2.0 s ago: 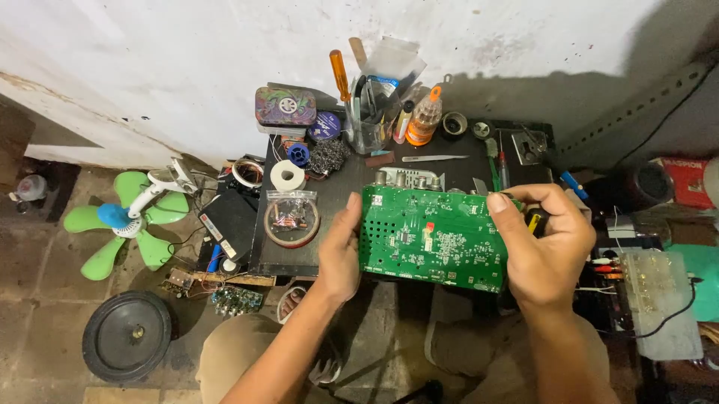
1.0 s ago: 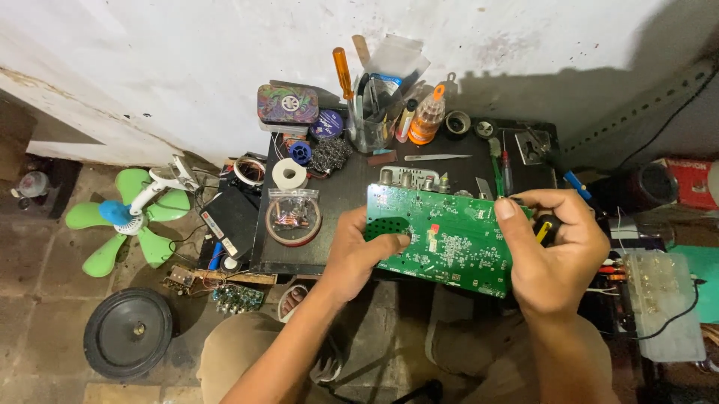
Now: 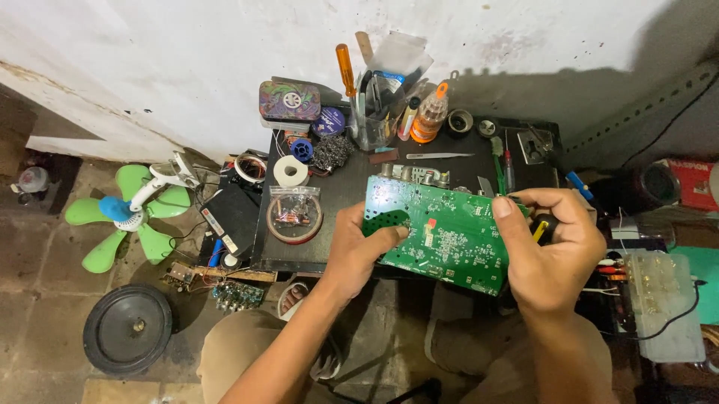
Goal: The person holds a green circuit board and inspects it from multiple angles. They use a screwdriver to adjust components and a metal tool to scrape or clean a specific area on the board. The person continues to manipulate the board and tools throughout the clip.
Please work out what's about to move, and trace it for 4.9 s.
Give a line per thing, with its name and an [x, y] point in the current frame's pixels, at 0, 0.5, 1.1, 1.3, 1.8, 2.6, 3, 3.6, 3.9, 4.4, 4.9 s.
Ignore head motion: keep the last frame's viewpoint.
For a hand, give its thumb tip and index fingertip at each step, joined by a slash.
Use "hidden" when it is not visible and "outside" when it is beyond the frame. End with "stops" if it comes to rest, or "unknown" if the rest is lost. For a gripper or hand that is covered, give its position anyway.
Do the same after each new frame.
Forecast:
green circuit board: [439, 233] [447, 238] [453, 265] [451, 267] [449, 264] [454, 233] [460, 235] [461, 238] [461, 238] [461, 237] [453, 201]
yellow and black screwdriver: [540, 230] [555, 222] [573, 253] [573, 255] [570, 249] [560, 218] [570, 222] [574, 230] [575, 228] [573, 226] [557, 235]
left hand: [404, 231]/[387, 238] [368, 241]/[379, 229] [359, 237]/[363, 239] [359, 241]/[361, 242] [351, 240]/[356, 242] [405, 234]/[392, 244] [409, 247]/[392, 247] [408, 239]/[378, 248] [409, 234]/[386, 247] [412, 231]/[405, 241] [390, 204]/[392, 194]
right hand: [504, 199]/[513, 202] [523, 202]/[524, 204] [541, 231]/[545, 228] [539, 235]/[545, 233] [537, 232]/[550, 224] [532, 203]/[534, 203] [541, 210]/[540, 203] [542, 217]/[547, 209] [545, 214]/[548, 209] [543, 214]/[546, 206] [500, 219]/[524, 203]

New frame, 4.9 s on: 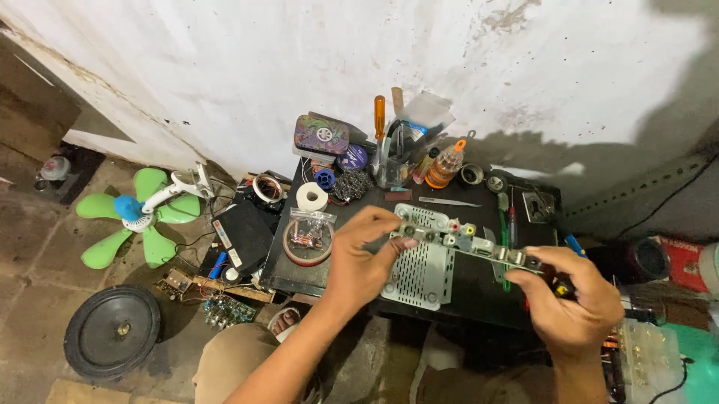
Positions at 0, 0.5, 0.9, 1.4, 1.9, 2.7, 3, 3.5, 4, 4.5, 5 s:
green circuit board: [469, 244] [459, 235] [466, 244] [460, 270] [464, 265] [459, 261] [458, 261] [453, 261] [459, 264] stops
yellow and black screwdriver: [562, 288] [553, 283] [539, 291] [528, 293] [516, 296] [540, 280] [541, 280] [553, 276] stops
left hand: [412, 238]/[416, 230] [388, 238]/[409, 221] [403, 257]/[426, 207] [447, 270]/[463, 264] [442, 268]/[455, 261] [433, 256]/[450, 260] [433, 251]/[449, 258] [399, 234]/[416, 238] [404, 228]/[414, 216] [401, 231]/[410, 217] [407, 235]/[415, 220]
right hand: [509, 267]/[532, 255] [502, 255]/[519, 250] [490, 260]/[509, 253] [470, 281]/[481, 266] [466, 279]/[483, 257] [493, 258]/[499, 251] [495, 257]/[501, 250] [516, 244]/[520, 244] [517, 248]/[508, 253] [517, 249]/[509, 257] [519, 255]/[514, 267]

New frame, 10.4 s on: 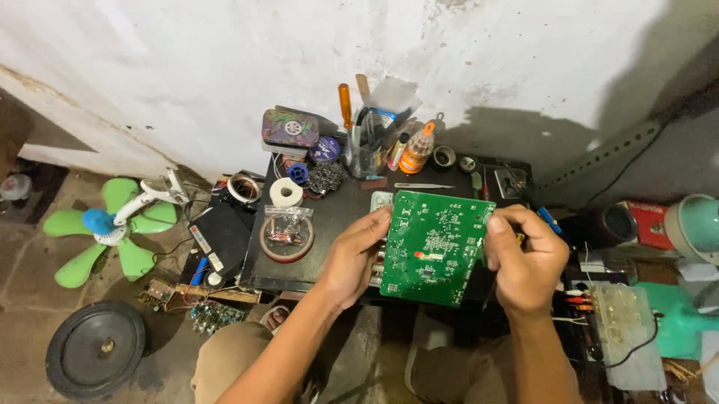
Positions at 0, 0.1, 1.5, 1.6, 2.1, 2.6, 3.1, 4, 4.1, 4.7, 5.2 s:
yellow and black screwdriver: [520, 239] [520, 239] [505, 243] [506, 244] [509, 249] [509, 258] [510, 257] [508, 262] [509, 262] [511, 251] [511, 243]
left hand: [384, 217]/[391, 204] [386, 219]/[393, 206] [378, 210]/[387, 201] [379, 208]/[389, 201] [374, 208]/[396, 197] [374, 209]/[397, 196] [373, 213]/[392, 197] [378, 212]/[399, 192] [378, 211]/[401, 192] [360, 224]/[378, 209] [374, 216]/[380, 204]
right hand: [491, 216]/[483, 221] [487, 214]/[487, 218] [466, 226]/[475, 210] [468, 228]/[475, 211] [468, 228]/[474, 213] [464, 237]/[473, 222] [467, 234]/[477, 225] [468, 235]/[475, 232] [467, 235]/[474, 231] [475, 225]/[481, 226] [482, 217]/[476, 227]

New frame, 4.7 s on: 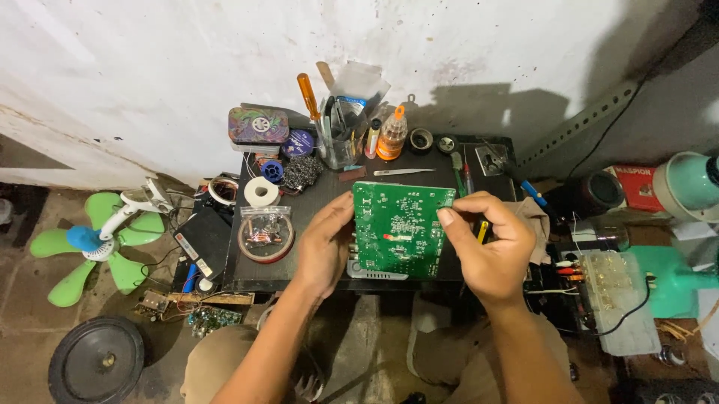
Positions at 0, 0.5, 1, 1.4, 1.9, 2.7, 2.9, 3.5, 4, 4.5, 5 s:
green circuit board: [400, 229] [405, 228] [406, 229] [405, 234] [404, 238] [401, 238] [400, 238] [374, 213] stops
yellow and black screwdriver: [482, 231] [483, 223] [484, 221] [483, 223] [485, 221] [470, 244] [469, 243] [464, 227] [452, 232] stops
left hand: [335, 217]/[353, 200] [347, 208]/[354, 195] [347, 206]/[357, 195] [345, 207]/[359, 199] [354, 204]/[364, 198] [354, 200]/[366, 196] [347, 204]/[361, 199] [312, 197]/[330, 179] [310, 199]/[323, 184] stops
right hand: [445, 208]/[451, 208] [452, 200]/[446, 210] [451, 199]/[447, 213] [451, 201]/[447, 217] [454, 199]/[450, 216] [452, 197]/[450, 216] [452, 198]/[447, 214] [431, 215]/[427, 213] [412, 227]/[416, 212] [409, 230]/[414, 220] [408, 230]/[414, 222]

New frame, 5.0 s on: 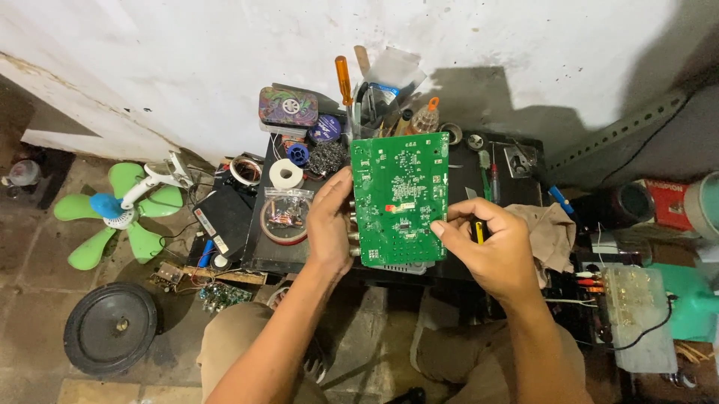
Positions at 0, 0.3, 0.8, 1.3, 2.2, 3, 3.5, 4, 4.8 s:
green circuit board: [400, 200] [406, 204] [418, 204] [424, 200] [452, 200] [457, 200] [448, 196] [399, 217] [382, 193]
yellow and black screwdriver: [479, 231] [480, 230] [489, 227] [497, 223] [517, 213] [537, 219] [531, 220] [476, 226] [487, 224]
left hand: [337, 182]/[355, 173] [345, 184]/[358, 177] [364, 177]/[375, 163] [371, 192]/[375, 167] [389, 210]/[399, 205] [386, 209]/[399, 203] [358, 196]/[375, 171] [351, 168]/[380, 179] [325, 162]/[400, 150]
right hand: [436, 225]/[443, 217] [441, 217]/[447, 222] [454, 218]/[461, 224] [459, 217]/[468, 212] [490, 194]/[490, 174] [518, 200]/[518, 176] [514, 208]/[511, 180] [450, 208]/[445, 190] [448, 204]/[444, 196]

